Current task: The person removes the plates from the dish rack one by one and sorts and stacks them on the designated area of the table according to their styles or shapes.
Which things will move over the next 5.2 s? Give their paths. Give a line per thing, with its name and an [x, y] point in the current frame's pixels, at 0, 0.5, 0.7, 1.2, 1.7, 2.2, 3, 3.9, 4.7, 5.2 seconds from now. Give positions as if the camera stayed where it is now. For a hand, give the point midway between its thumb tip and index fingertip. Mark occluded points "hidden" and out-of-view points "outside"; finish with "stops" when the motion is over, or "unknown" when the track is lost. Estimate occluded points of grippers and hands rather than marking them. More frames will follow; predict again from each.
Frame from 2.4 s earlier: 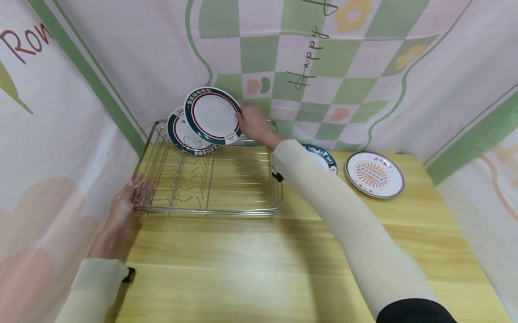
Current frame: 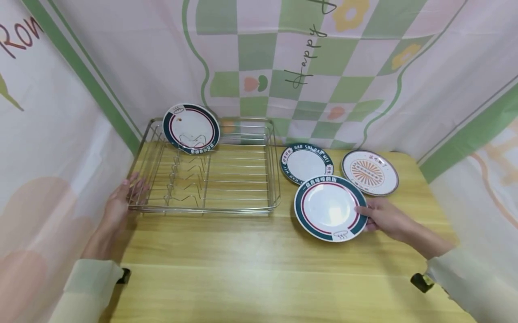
white plate with teal rim and red ring: [330, 208] [323, 219] [323, 219] [321, 222] [319, 223] [314, 221] stops
right hand: [363, 212] [354, 223] [354, 223] [352, 229] [356, 231] [345, 193] [260, 130] [222, 121] [212, 116] [214, 127]

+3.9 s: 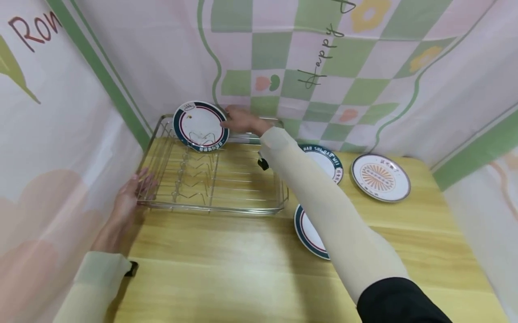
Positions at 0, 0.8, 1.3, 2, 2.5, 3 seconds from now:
teal-rimmed white plate with brown spots: [201, 126] [200, 128] [198, 132] [201, 126] [216, 111] hidden
right hand: [232, 120] [222, 114] [223, 126] [227, 122] [243, 108] unknown

